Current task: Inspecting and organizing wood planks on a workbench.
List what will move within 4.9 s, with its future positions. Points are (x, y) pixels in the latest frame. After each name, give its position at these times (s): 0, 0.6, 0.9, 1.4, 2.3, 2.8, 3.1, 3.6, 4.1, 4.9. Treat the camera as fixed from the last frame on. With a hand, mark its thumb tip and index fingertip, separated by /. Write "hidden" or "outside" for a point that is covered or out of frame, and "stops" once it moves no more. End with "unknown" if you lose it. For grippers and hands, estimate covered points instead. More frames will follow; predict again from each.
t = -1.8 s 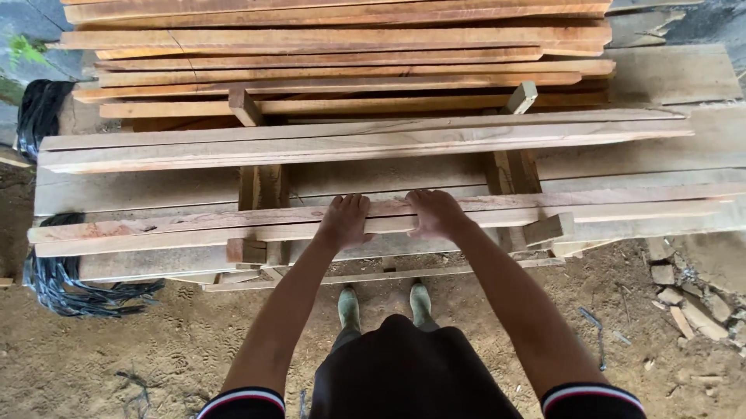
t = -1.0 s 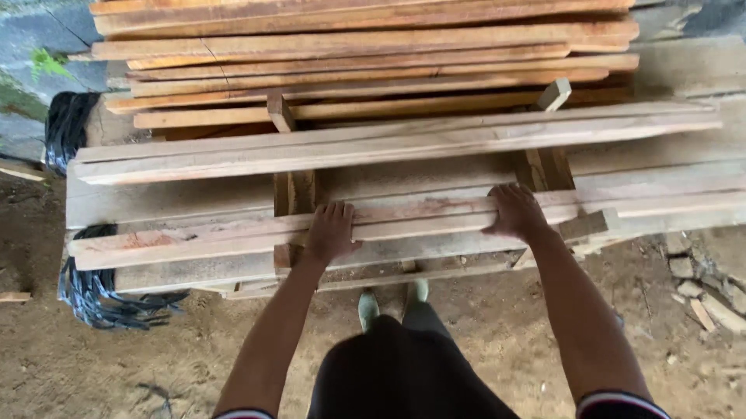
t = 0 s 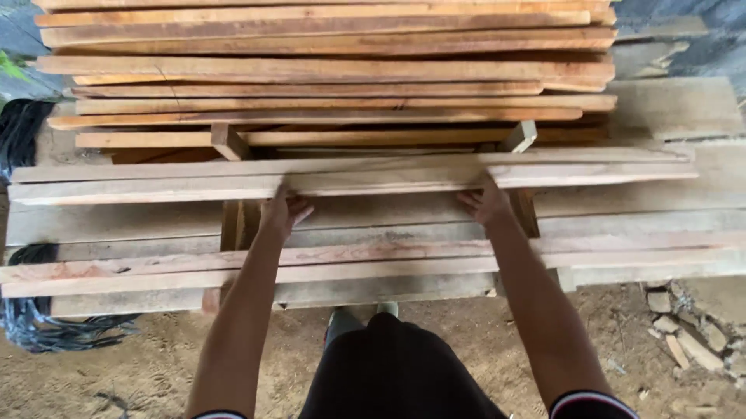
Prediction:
long pale wood plank: (361, 182) (370, 187) (370, 196) (367, 198) (369, 219) (372, 234) (372, 235) (379, 236) (366, 237) (367, 233)
left hand: (281, 181)/(294, 192) (283, 186)/(291, 195) (279, 197)/(285, 208) (287, 190)/(287, 189) (298, 213)/(285, 223) (290, 232)/(282, 241) (308, 233)/(306, 236) (354, 231)/(350, 240) (348, 232)/(341, 240) (310, 217)/(306, 236)
right hand: (483, 166)/(483, 184) (485, 177)/(479, 188) (487, 183)/(483, 196) (466, 174)/(471, 180) (459, 208)/(475, 210) (464, 223)/(478, 227) (446, 232)/(458, 239) (439, 232)/(448, 235) (464, 220)/(474, 231) (458, 219)/(463, 219)

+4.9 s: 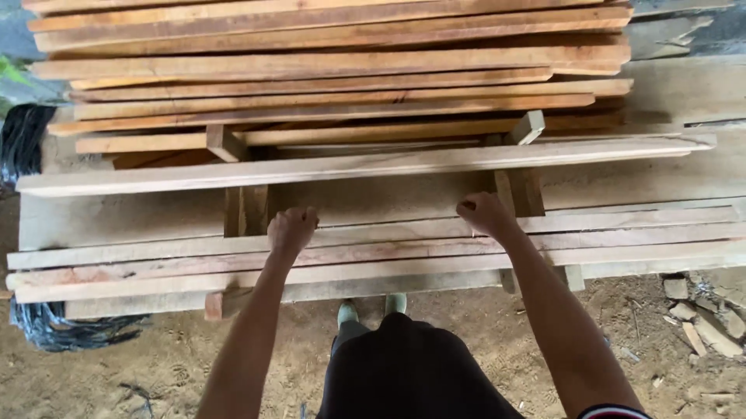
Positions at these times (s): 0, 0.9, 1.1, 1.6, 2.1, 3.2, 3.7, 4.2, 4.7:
long pale wood plank with dark grain: (368, 165) (365, 158) (366, 155) (359, 162) (355, 170) (362, 211) (371, 207) (355, 205) (358, 213)
left hand: (311, 213)/(307, 231) (307, 185)/(295, 165) (308, 182)/(297, 165) (307, 185)/(300, 166) (314, 170)/(304, 175) (311, 203)/(303, 214) (308, 209)/(305, 212) (312, 207)/(305, 210) (318, 216)/(310, 215)
right hand: (460, 211)/(466, 212) (458, 174)/(463, 158) (458, 171)/(460, 157) (453, 173)/(459, 155) (453, 158)/(461, 161) (459, 199)/(469, 200) (474, 198)/(487, 199) (468, 201)/(477, 202) (358, 229)/(369, 212)

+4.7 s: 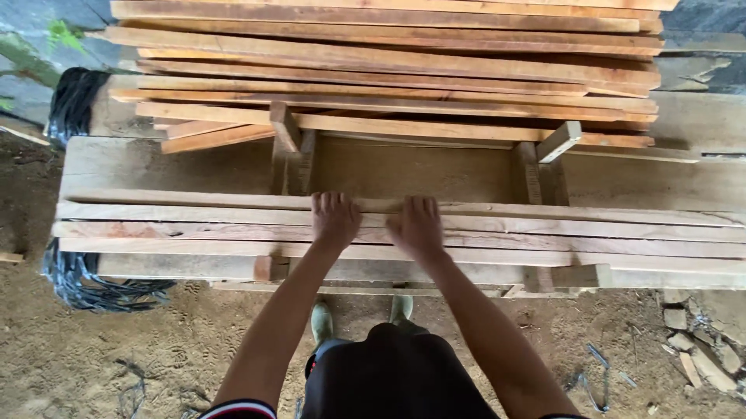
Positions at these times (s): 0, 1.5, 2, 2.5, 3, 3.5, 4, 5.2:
long pale wood plank with dark grain: (402, 206) (364, 209) (369, 208) (348, 203) (323, 206) (322, 205) (328, 208) (298, 201)
left hand: (355, 207)/(346, 206) (219, 203)/(215, 202) (219, 205)/(215, 201) (214, 213)/(203, 186) (102, 196)/(105, 176) (68, 188)/(96, 181) (77, 196)/(94, 187) (70, 237)/(61, 240)
right hand: (395, 223)/(406, 208) (382, 218)/(391, 204) (374, 213)/(385, 206) (276, 209)/(302, 192) (213, 218)/(218, 187) (215, 220)/(218, 189) (214, 216)/(226, 196) (202, 198)/(227, 193)

